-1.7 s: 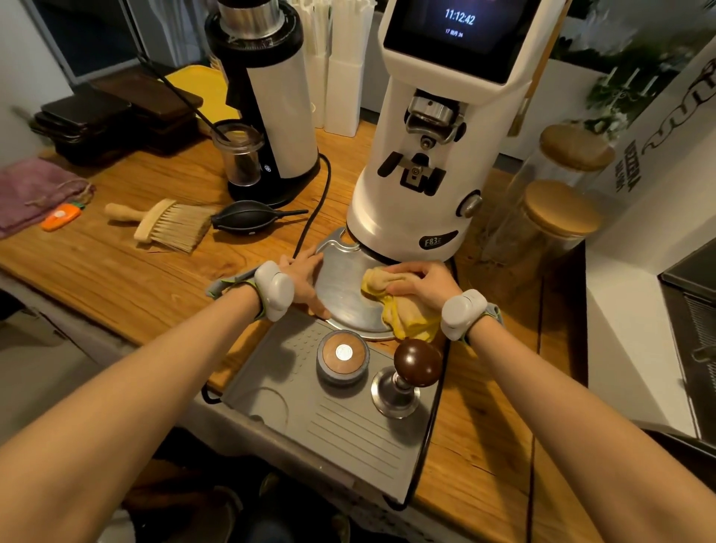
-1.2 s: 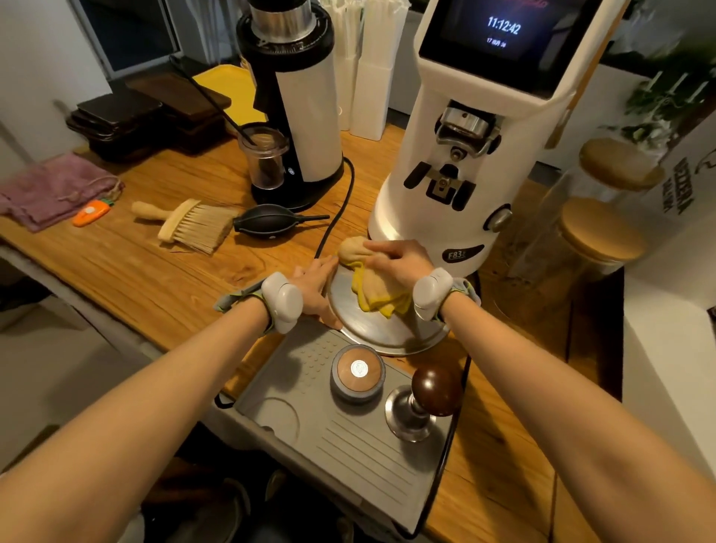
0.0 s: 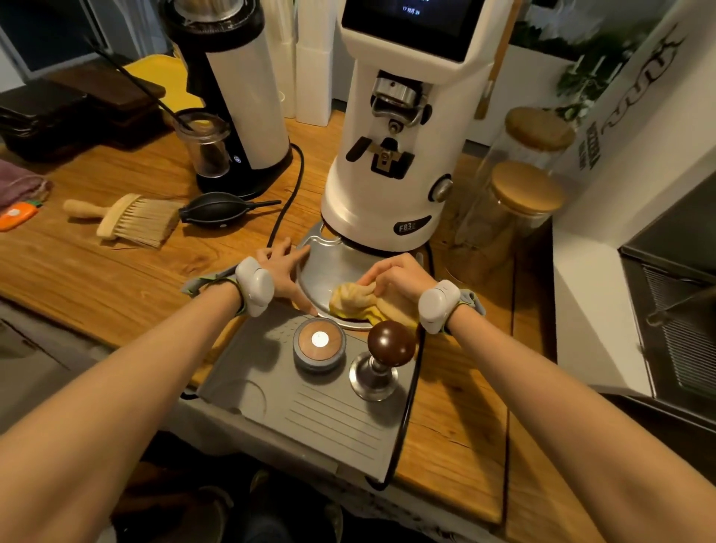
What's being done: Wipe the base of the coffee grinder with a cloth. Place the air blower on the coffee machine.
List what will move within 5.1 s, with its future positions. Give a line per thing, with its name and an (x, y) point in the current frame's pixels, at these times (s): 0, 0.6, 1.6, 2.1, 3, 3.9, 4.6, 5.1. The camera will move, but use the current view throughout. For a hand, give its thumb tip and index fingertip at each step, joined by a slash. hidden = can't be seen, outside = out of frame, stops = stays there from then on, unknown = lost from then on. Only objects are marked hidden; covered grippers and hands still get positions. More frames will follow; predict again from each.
yellow cloth: (367, 305) (360, 274) (382, 298) (356, 297) (344, 278) stops
black rubber air blower: (216, 209) (216, 209) (216, 209) (216, 209) (256, 200) (224, 209) (204, 128) (178, 51)
round metal tray: (349, 277) (343, 270) (348, 266) (342, 255) (341, 266) stops
left hand: (314, 310)/(309, 241) (317, 291)/(306, 235) (317, 289)/(306, 234) (316, 288)/(307, 235) (263, 205)/(256, 187) (213, 214)/(199, 207) (199, 101)/(184, 104) (149, 11)/(140, 6)
right hand: (379, 288)/(361, 288) (370, 253)/(354, 246) (384, 292)/(369, 275) (344, 289)/(328, 275) (284, 200)/(274, 198) (243, 209)/(239, 196) (204, 125)/(218, 115) (169, 31)/(195, 33)

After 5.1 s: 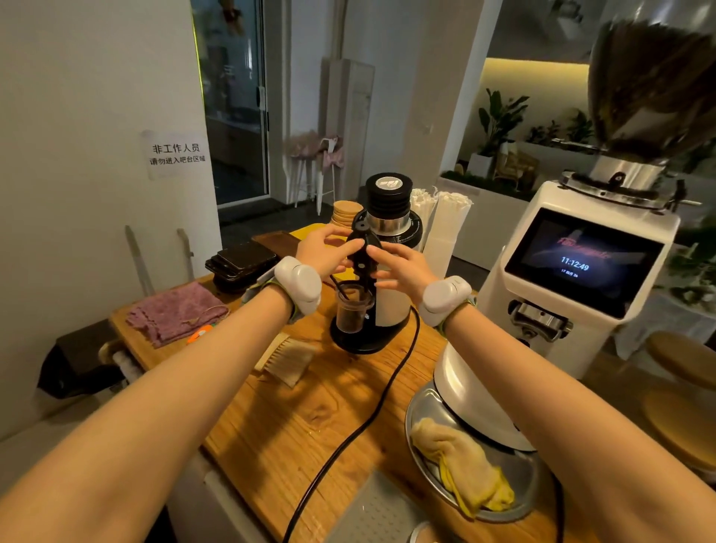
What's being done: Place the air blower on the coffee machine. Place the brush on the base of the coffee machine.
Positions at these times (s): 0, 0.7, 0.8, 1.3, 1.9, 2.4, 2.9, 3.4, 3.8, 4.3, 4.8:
black rubber air blower: (362, 254) (348, 278) stops
wooden brush: (281, 357) (281, 357) (281, 357) (281, 357) (281, 357) (280, 357) (281, 351) (316, 337) (356, 335) stops
left hand: (361, 240)/(351, 231) (342, 276)/(336, 263) (341, 281)/(334, 269) (337, 285)/(331, 268) (336, 294)/(324, 274) (285, 337)/(275, 326) (273, 359)/(270, 340) (305, 341)/(304, 324) (347, 330)/(337, 322) (345, 338)/(331, 328) (346, 378)/(342, 367)
right hand: (368, 249)/(377, 244) (350, 281)/(361, 275) (350, 285)/(361, 278) (352, 291)/(363, 278) (355, 316)/(359, 311) (315, 358)/(319, 356) (305, 361)/(309, 358) (339, 355)/(343, 346) (376, 357)/(380, 346) (383, 356)/(387, 348) (408, 381)/(406, 376)

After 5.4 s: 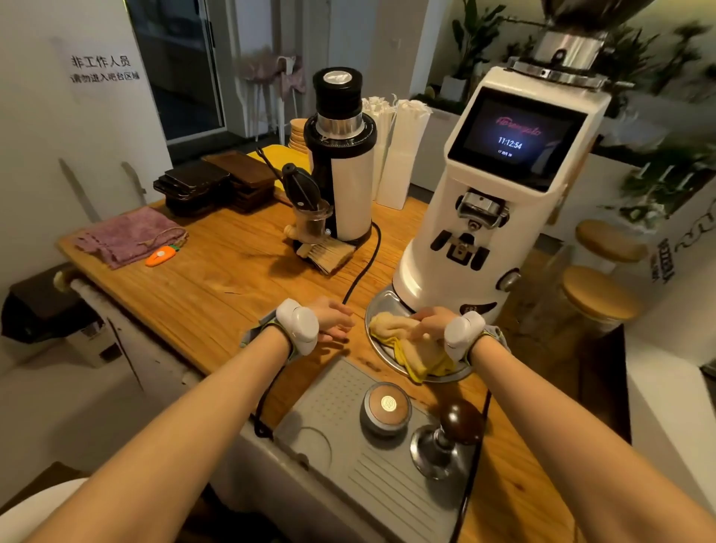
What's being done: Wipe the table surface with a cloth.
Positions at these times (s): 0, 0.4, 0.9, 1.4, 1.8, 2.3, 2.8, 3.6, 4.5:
yellow cloth: (411, 345) (369, 299) (299, 299) (313, 292) (314, 295) (274, 341) (254, 368) (299, 299) (289, 311)
left hand: (353, 323)/(351, 315) (329, 310)/(325, 298) (276, 300)/(276, 280) (303, 295)/(306, 280) (304, 299)/(304, 284) (260, 342)/(263, 329) (242, 359)/(251, 341) (295, 290)/(294, 282) (281, 306)/(284, 294)
right hand: (407, 332)/(407, 322) (372, 284)/(375, 277) (292, 297)/(294, 280) (327, 296)/(319, 282) (325, 297)/(318, 283) (281, 342)/(286, 327) (256, 366)/(265, 350) (300, 296)/(306, 285) (295, 306)/(302, 298)

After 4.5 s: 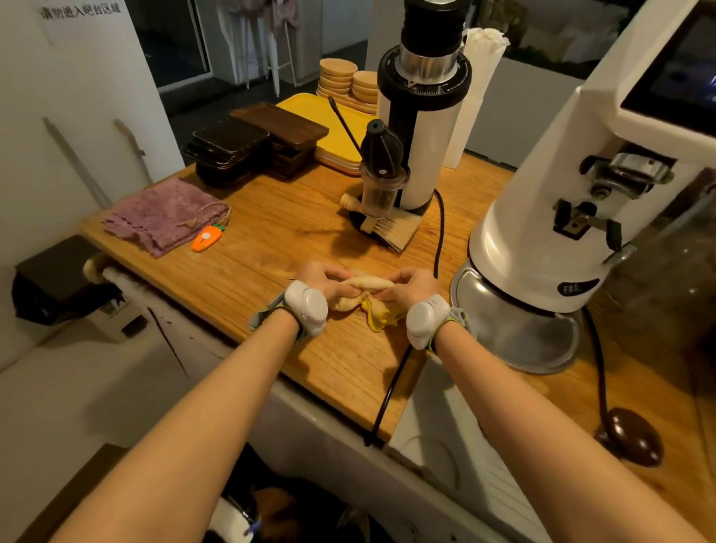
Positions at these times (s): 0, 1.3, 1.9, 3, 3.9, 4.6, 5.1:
yellow cloth: (369, 299) (353, 366) (455, 302) (423, 273) (386, 334) (363, 396) (383, 349)
black power cord: (408, 353) (408, 353) (417, 338) (358, 284) (329, 327) (355, 338) (357, 340)
left hand: (358, 293)/(355, 278) (339, 344)/(342, 325) (417, 361)/(410, 327) (360, 291)/(357, 284) (334, 338)/(327, 327) (341, 374)/(339, 353) (361, 348)/(353, 338)
right hand: (375, 293)/(380, 283) (351, 347)/(350, 337) (468, 284)/(475, 280) (421, 260)/(437, 249) (392, 320)/(403, 312) (375, 376)/(384, 368) (395, 331)/(400, 319)

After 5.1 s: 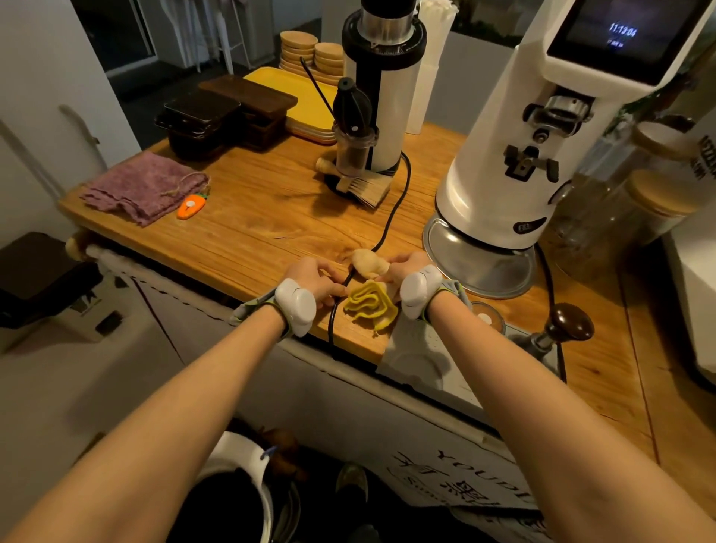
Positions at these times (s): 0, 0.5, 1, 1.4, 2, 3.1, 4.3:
yellow cloth: (369, 292) (381, 260) (395, 219) (367, 237) (351, 254) (333, 331) (354, 298)
black power cord: (346, 282) (349, 258) (379, 251) (394, 263) stops
left hand: (350, 290)/(341, 284) (348, 272)/(343, 267) (363, 269)/(366, 266) (363, 238)/(365, 240) (328, 253)/(335, 236) (293, 315)/(304, 299) (358, 265)/(374, 247)
right hand: (378, 274)/(382, 266) (392, 242)/(397, 234) (399, 207)/(403, 195) (361, 233)/(355, 219) (354, 251)/(342, 238) (325, 323)/(317, 306) (375, 285)/(382, 285)

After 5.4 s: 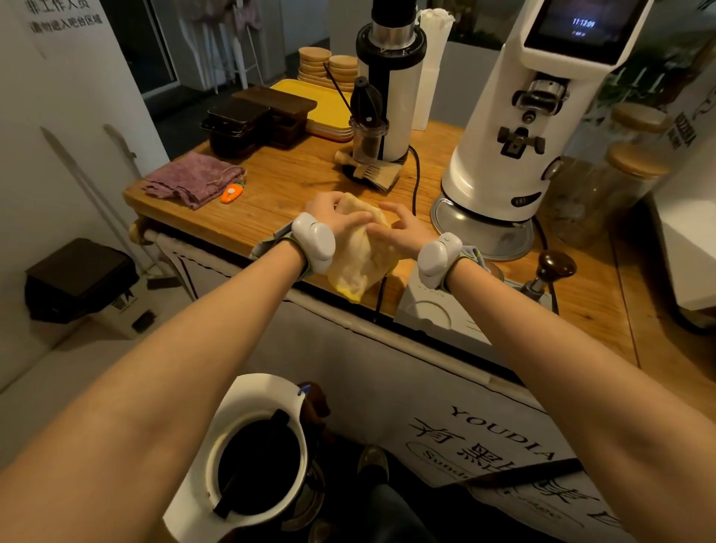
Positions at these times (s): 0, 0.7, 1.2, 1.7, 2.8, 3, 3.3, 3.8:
yellow cloth: (360, 249) (356, 252) (360, 236) (376, 228) (484, 175) (507, 183) (529, 194) (572, 234)
left hand: (373, 212)/(360, 213) (362, 208)/(349, 221) (360, 188)/(353, 197) (387, 193)/(377, 189) (489, 183)/(480, 162) (501, 189)/(493, 165) (530, 188)/(500, 176) (555, 218)/(540, 201)
right hand: (365, 226)/(379, 206) (382, 228)/(380, 214) (379, 214)/(389, 211) (382, 189)/(396, 189) (516, 123)/(511, 146) (545, 136)/(536, 158) (555, 183)/(553, 192) (598, 227)/(615, 235)

